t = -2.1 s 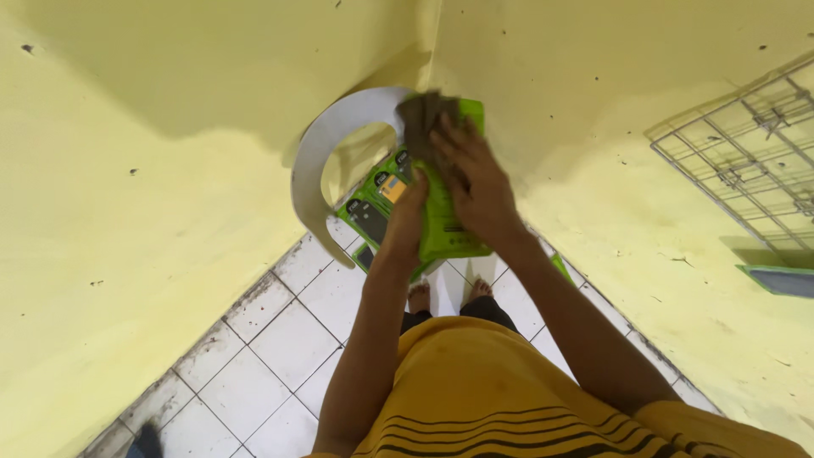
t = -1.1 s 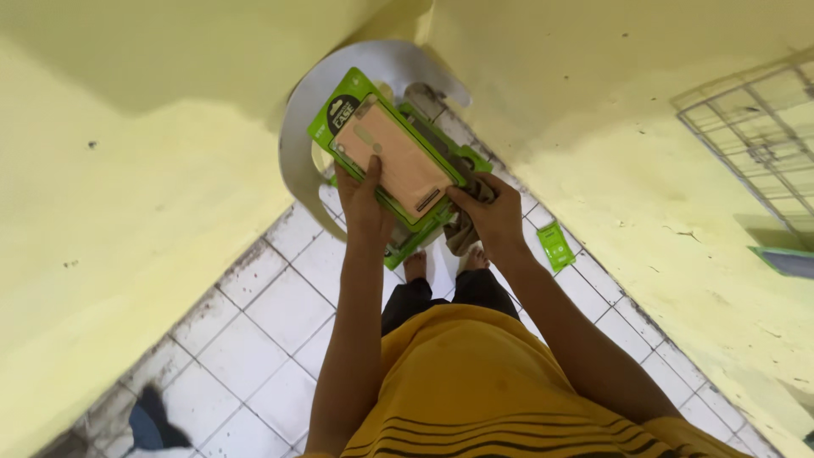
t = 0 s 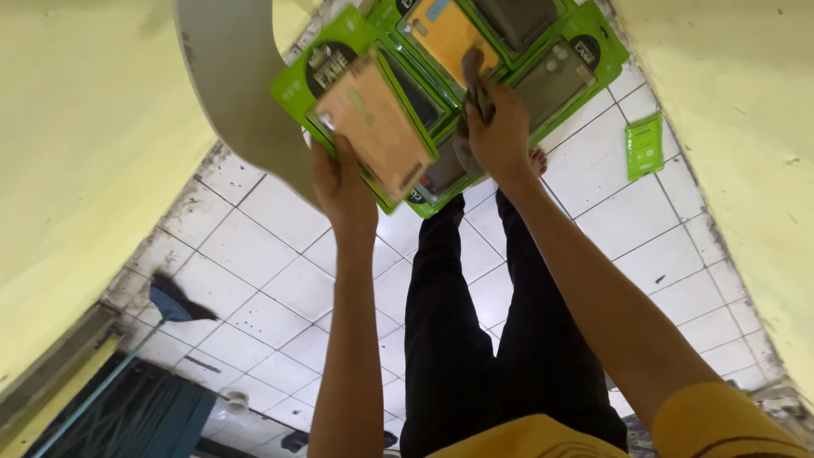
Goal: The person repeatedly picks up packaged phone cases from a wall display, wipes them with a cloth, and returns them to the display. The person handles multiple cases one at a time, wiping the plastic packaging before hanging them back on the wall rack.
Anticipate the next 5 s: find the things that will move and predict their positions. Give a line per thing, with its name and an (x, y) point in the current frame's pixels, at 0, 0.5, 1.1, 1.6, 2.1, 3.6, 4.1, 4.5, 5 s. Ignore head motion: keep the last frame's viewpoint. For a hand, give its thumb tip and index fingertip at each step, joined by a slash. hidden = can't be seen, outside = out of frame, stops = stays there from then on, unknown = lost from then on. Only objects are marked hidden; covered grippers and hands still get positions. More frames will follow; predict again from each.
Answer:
dark brown cloth: (473, 108) (453, 83) (453, 83) (453, 83) (453, 83) (453, 83) (453, 83) (453, 83) (462, 130)
pink phone case in green package: (362, 114) (511, 168) outside outside outside outside outside outside outside
left hand: (339, 138)/(334, 112) (560, 194)/(564, 180) outside outside outside outside outside (806, 321)/outside (487, 199)/(474, 173)
right hand: (469, 110)/(482, 85) (633, 220)/(615, 196) outside outside outside outside outside outside (568, 237)/(573, 219)

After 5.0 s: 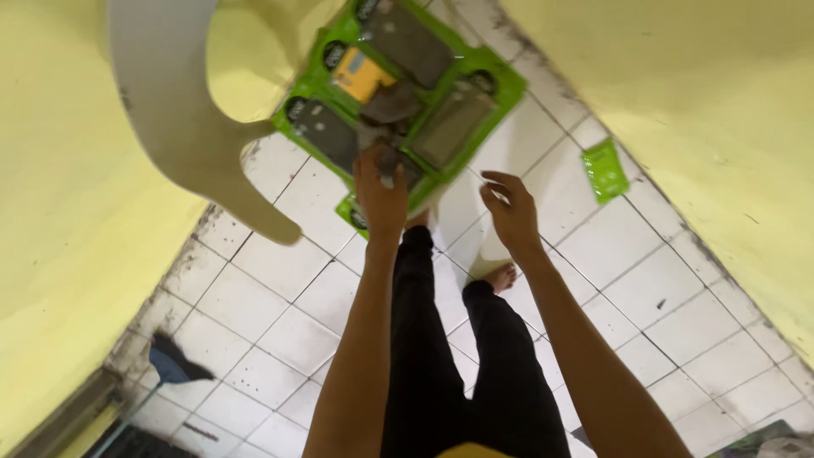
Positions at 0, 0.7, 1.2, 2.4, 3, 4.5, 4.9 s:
dark brown cloth: (388, 121) (451, 172) (571, 234) hidden outside (397, 145) (379, 128)
dark olive phone case in green package: (460, 117) (460, 117) (473, 129) outside outside (237, 276) (309, 289)
left hand: (402, 166)/(382, 144) (410, 258)/(429, 246) (471, 175)/(442, 123) outside outside (225, 279)/(238, 241) (288, 286)/(304, 254)
right hand: (485, 189)/(489, 174) (470, 182)/(446, 182) (586, 237)/(565, 221) outside outside (391, 157)/(398, 139) (408, 158)/(416, 139)

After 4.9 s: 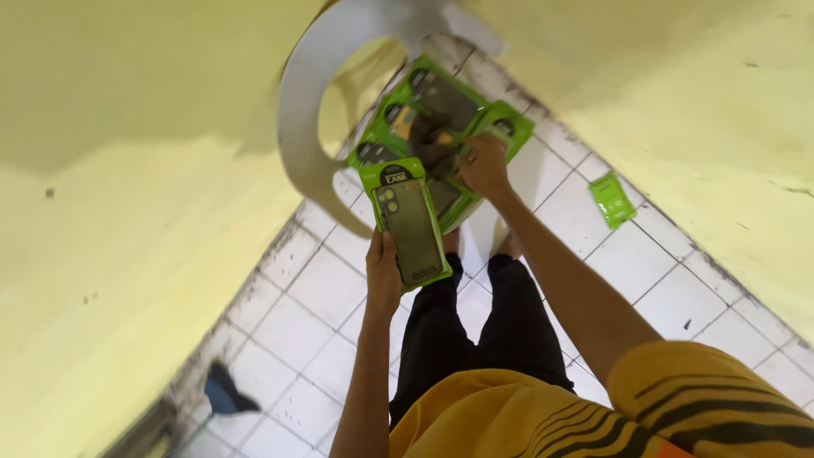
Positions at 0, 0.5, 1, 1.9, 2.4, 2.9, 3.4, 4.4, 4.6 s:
dark brown cloth: (432, 137) (450, 158) (450, 158) (450, 158) (450, 158) (432, 149) (489, 202) (575, 250) (622, 250)
dark olive phone case in green package: (407, 225) (650, 246) (786, 200) (772, 194) outside stops
red crest phone case in green package: (500, 135) (500, 135) (500, 135) (500, 135) (500, 135) (500, 135) (500, 135) (517, 181) (589, 255)
left hand: (387, 232)/(391, 216) (679, 264)/(680, 253) outside (798, 201)/(804, 181) (564, 224)/(562, 211) (432, 179)/(416, 155) (477, 233)/(483, 223) (517, 210)/(506, 176) (530, 263)/(558, 242)
right hand: (457, 155)/(462, 141) (710, 312)/(715, 289) outside (804, 231)/(810, 231) (661, 269)/(658, 257) (469, 218)/(462, 215) (501, 201)/(491, 199) (585, 246)/(581, 242) (591, 256)/(618, 241)

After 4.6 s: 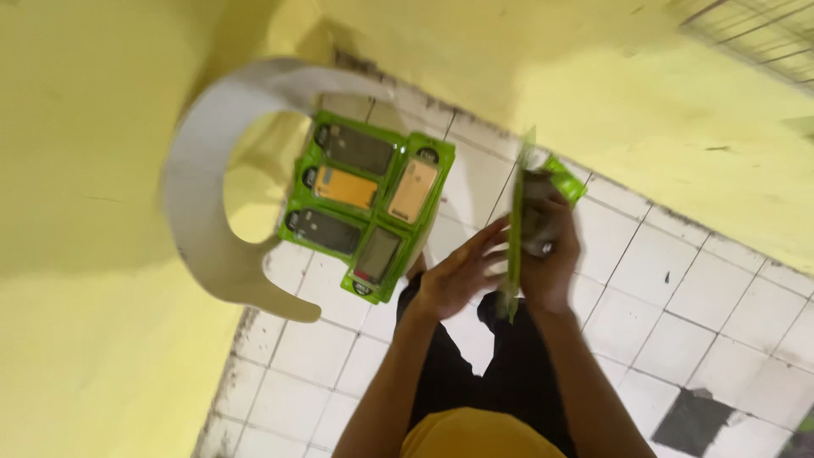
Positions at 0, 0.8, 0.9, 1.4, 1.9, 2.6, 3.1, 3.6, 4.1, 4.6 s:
dark brown cloth: (541, 210) (334, 253) (313, 279) (354, 282) (422, 275) (259, 232) (375, 224) (350, 195) (335, 198) (335, 198)
red crest phone case in green package: (516, 226) (386, 267) (349, 209) (311, 222) (370, 361) (258, 255) (168, 255) (254, 263) (501, 258) (802, 186)
left hand: (457, 255)/(487, 223) (340, 251)/(360, 220) (318, 230)/(342, 203) (251, 233)/(285, 189) (380, 347)/(389, 277) (229, 259)/(248, 235) (162, 268)/(174, 245) (244, 270)/(262, 254) (458, 233)/(476, 225) (719, 171)/(723, 164)
right hand: (519, 228)/(540, 202) (388, 345)/(325, 306) (367, 384)/(302, 361) (390, 409)/(319, 393) (407, 399)/(383, 394) (256, 356)/(173, 326) (337, 229)/(342, 208) (332, 176)/(342, 166) (726, 267)/(631, 224) (770, 222)/(763, 207)

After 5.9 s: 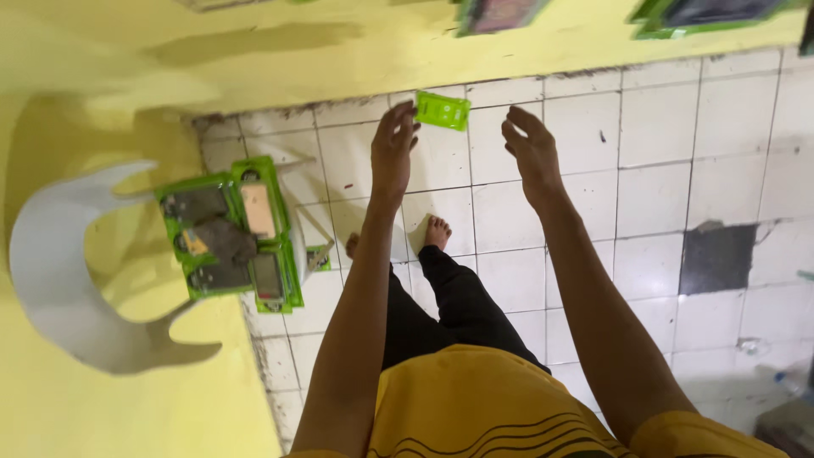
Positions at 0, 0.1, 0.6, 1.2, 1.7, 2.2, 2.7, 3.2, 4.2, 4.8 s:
dark brown cloth: (225, 239) (225, 239) (239, 196) (275, 227) (393, 203) (378, 219) (203, 269) outside outside (325, 405)
peach phone case in green package: (257, 205) (257, 205) (257, 205) (257, 205) (305, 187) (307, 182) (247, 266) (106, 350) (237, 376) (200, 273)
left hand: (407, 118)/(408, 104) (381, 153)/(385, 141) (251, 220)/(227, 215) (299, 259)/(295, 246) (330, 198)/(296, 183) (308, 197)/(289, 183) (245, 296)/(256, 259) (81, 419)/(111, 375) (189, 382)/(220, 369) (150, 298)/(180, 264)
right hand: (505, 127)/(510, 110) (481, 149)/(482, 136) (327, 219)/(327, 215) (295, 213)/(286, 216) (408, 203)/(407, 195) (395, 216)/(392, 212) (239, 311)/(194, 279) outside (214, 451)/(142, 457) (359, 375)/(351, 346)

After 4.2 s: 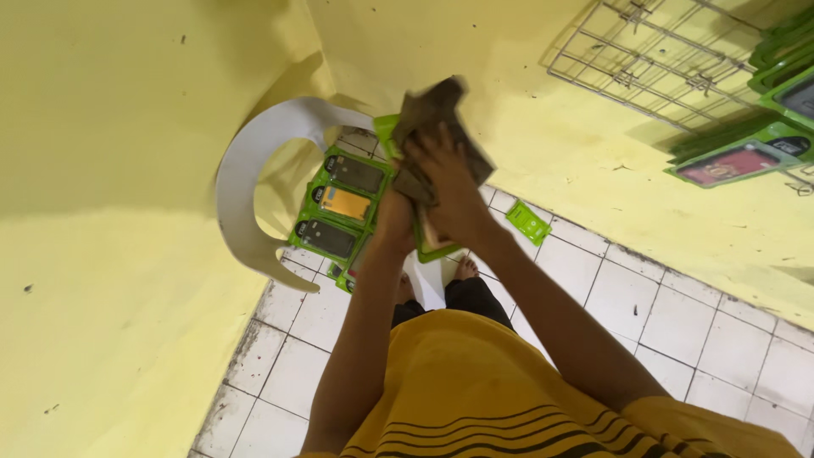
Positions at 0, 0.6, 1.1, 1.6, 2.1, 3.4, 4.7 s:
dark brown cloth: (439, 140) (504, 211) (480, 177) (421, 155) (471, 153) (471, 153) (395, 144)
peach phone case in green package: (417, 191) (410, 128) (435, 189) (418, 222) (621, 156) (666, 116) hidden
left hand: (398, 165)/(426, 165) (385, 114)/(408, 111) (408, 178)/(421, 183) (393, 218)/(405, 224) (606, 142)/(607, 142) (604, 140)/(597, 133) (397, 233)/(393, 227)
right hand: (423, 193)/(410, 141) (502, 244)/(505, 218) (468, 194)/(477, 186) (429, 179)/(437, 182) (623, 181)/(622, 178) (627, 182)/(646, 183) (418, 201)/(420, 193)

